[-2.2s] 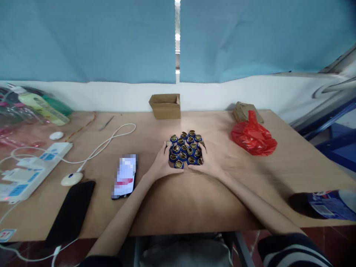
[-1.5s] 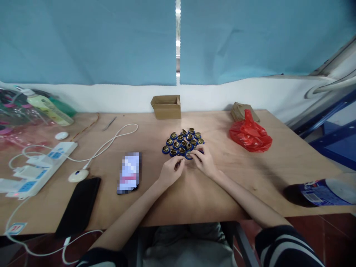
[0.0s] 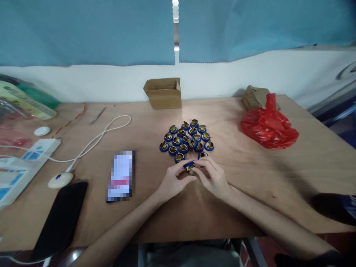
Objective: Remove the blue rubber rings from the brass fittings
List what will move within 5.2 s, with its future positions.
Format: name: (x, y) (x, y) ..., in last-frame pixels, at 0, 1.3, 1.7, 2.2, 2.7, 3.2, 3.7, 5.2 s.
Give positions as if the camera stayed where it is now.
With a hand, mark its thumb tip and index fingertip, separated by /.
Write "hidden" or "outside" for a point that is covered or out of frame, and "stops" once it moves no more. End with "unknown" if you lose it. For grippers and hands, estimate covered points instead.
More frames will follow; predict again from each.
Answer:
brass fitting: (190, 170) (189, 165) (192, 168) (191, 166) (194, 168) (194, 166) (192, 169) (187, 177)
blue rubber ring: (189, 165) (187, 167) (191, 170) (190, 165) (191, 168) (181, 167) (159, 167) (156, 171)
left hand: (196, 177)/(195, 161) (193, 175)/(193, 162) (190, 171)/(192, 156) (193, 173)/(192, 160) (195, 179)/(191, 162) (185, 173)/(181, 164) (175, 163)/(168, 156) (194, 187)/(188, 175)
right hand: (195, 167)/(193, 164) (195, 170)/(193, 173) (196, 166)/(197, 169) (193, 168)/(199, 170) (195, 172)/(203, 170) (198, 168)/(205, 167) (189, 178)/(202, 173) (212, 147)/(213, 155)

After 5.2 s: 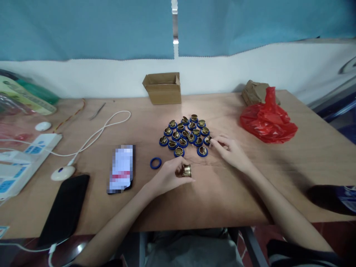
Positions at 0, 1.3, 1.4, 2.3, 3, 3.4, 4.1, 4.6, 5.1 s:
brass fitting: (186, 171) (156, 150) (154, 150) stops
brass fitting: (179, 151) (179, 151) (179, 151) (180, 154) (189, 162) stops
blue rubber ring: (179, 153) (179, 153) (179, 153) (181, 155) (188, 161) (188, 158) (190, 158) stops
left hand: (193, 180)/(187, 169) (162, 148)/(156, 148) (159, 149)/(153, 149) (180, 156)/(181, 159) (189, 164)/(190, 156) (188, 163)/(189, 150) (190, 166)/(192, 158) (188, 166)/(191, 160) (187, 164)/(190, 158)
right hand: (210, 141)/(211, 150) (226, 139)/(224, 140) (227, 139)/(226, 140) (221, 142)/(222, 143) (193, 162)/(192, 157) (191, 164)/(191, 158) (192, 163)/(193, 159) stops

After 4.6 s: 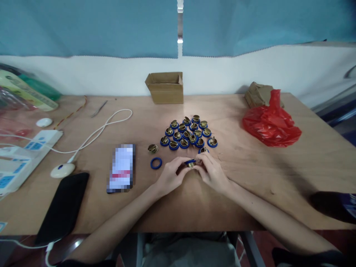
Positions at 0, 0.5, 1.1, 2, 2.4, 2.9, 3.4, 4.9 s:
brass fitting: (191, 164) (192, 163) (191, 162) (188, 161) (189, 160) (191, 160) (191, 152) (188, 161)
blue rubber ring: (190, 161) (192, 161) (190, 160) (188, 158) (189, 159) (191, 161) (190, 160) (182, 167)
left hand: (189, 167)/(193, 161) (188, 165)/(192, 159) (185, 163)/(188, 157) (182, 161)/(183, 157) (183, 162)/(182, 157) (188, 166)/(186, 161) (186, 161)/(186, 157) (191, 166)/(192, 159)
right hand: (195, 164)/(194, 162) (196, 164)/(194, 162) (194, 164)/(193, 161) (193, 165)/(193, 158) (193, 164)/(192, 158) (196, 163)/(195, 159) (197, 158)/(194, 156) (193, 171)/(194, 172)

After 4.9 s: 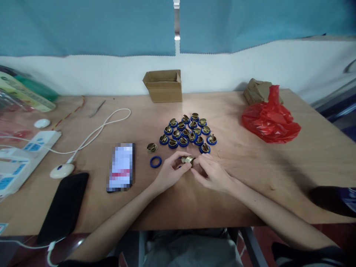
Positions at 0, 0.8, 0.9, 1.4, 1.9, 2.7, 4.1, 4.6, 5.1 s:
brass fitting: (188, 159) (190, 161) (191, 161) (184, 156) (170, 155) hidden (162, 152) stops
blue rubber ring: (180, 166) (180, 166) (180, 166) (180, 166) (180, 166) (177, 167) (162, 165) stops
brass fitting: (205, 148) (205, 148) (205, 148) (205, 148) (205, 148) (206, 148) (188, 161) (188, 164) (189, 167)
blue rubber ring: (205, 149) (205, 149) (205, 149) (205, 149) (205, 149) (205, 149) (186, 158) (187, 159) (188, 161)
left hand: (190, 164)/(191, 157) (192, 166)/(193, 156) (193, 166)/(193, 157) (186, 159)/(188, 151) (173, 154)/(173, 150) (185, 163)/(181, 163) (192, 166)/(193, 153) (196, 173)/(193, 155) (196, 173)/(194, 156)
right hand: (192, 169)/(194, 170) (193, 168)/(195, 173) (193, 168)/(196, 174) (206, 157)/(205, 165) (223, 135)/(218, 136) (203, 148)/(203, 142) (192, 164)/(191, 157) (193, 165)/(191, 158) (195, 162)/(193, 160)

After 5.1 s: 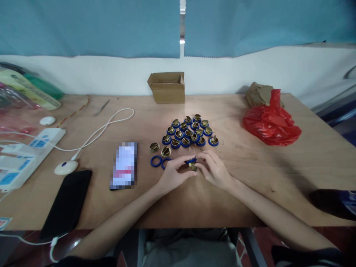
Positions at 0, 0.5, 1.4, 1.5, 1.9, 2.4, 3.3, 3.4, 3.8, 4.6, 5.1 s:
brass fitting: (192, 166) (192, 168) (191, 158) (193, 161) (194, 158) (199, 150) (191, 159) (190, 159) (190, 161) (190, 163) (186, 162)
blue rubber ring: (191, 161) (191, 162) (190, 161) (192, 164) (192, 158) (183, 152) (174, 157) stops
left hand: (197, 173)/(196, 156) (197, 174)/(197, 157) (191, 165)/(195, 155) (193, 167)/(197, 155) (190, 160)/(193, 152) (186, 157)/(184, 145) (190, 162)/(194, 154) (190, 161)/(193, 154) (195, 172)/(192, 153) (197, 169)/(196, 160) (193, 166)/(195, 161)
right hand: (197, 162)/(195, 160) (197, 163)/(195, 161) (197, 162)/(198, 160) (197, 159)/(198, 160) (196, 157)/(203, 162) (204, 149)/(208, 155) (195, 166)/(195, 166) (194, 167)/(193, 166) (193, 169)/(194, 166) (193, 168)/(201, 174) (209, 144)/(216, 156)

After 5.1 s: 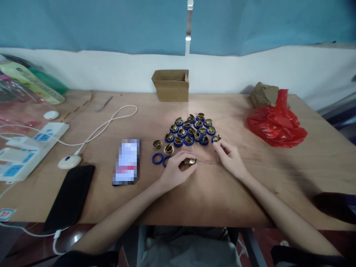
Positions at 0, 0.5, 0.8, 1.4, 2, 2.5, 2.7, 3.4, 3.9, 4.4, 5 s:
brass fitting: (190, 161) hidden hidden hidden (185, 167) stops
brass fitting: (216, 139) (216, 139) (214, 138) (211, 143) (196, 162) stops
blue rubber ring: (216, 140) (215, 140) (213, 140) (210, 143) (193, 159) (194, 159) (193, 157) (193, 158) (193, 157) (193, 158) (193, 160)
left hand: (196, 165)/(198, 160) (190, 170)/(198, 168) (191, 171)/(201, 167) (194, 167)/(202, 164) (197, 168)/(198, 157) (197, 169)/(200, 155) stops
right hand: (213, 144)/(219, 155) (214, 144)/(213, 144) (216, 141)/(215, 131) (215, 144)/(211, 142) (201, 169)/(198, 162) (202, 169)/(199, 155) (200, 170)/(199, 154) (200, 170)/(197, 154) (200, 169)/(198, 153) (200, 168)/(197, 155) (200, 169)/(197, 158)

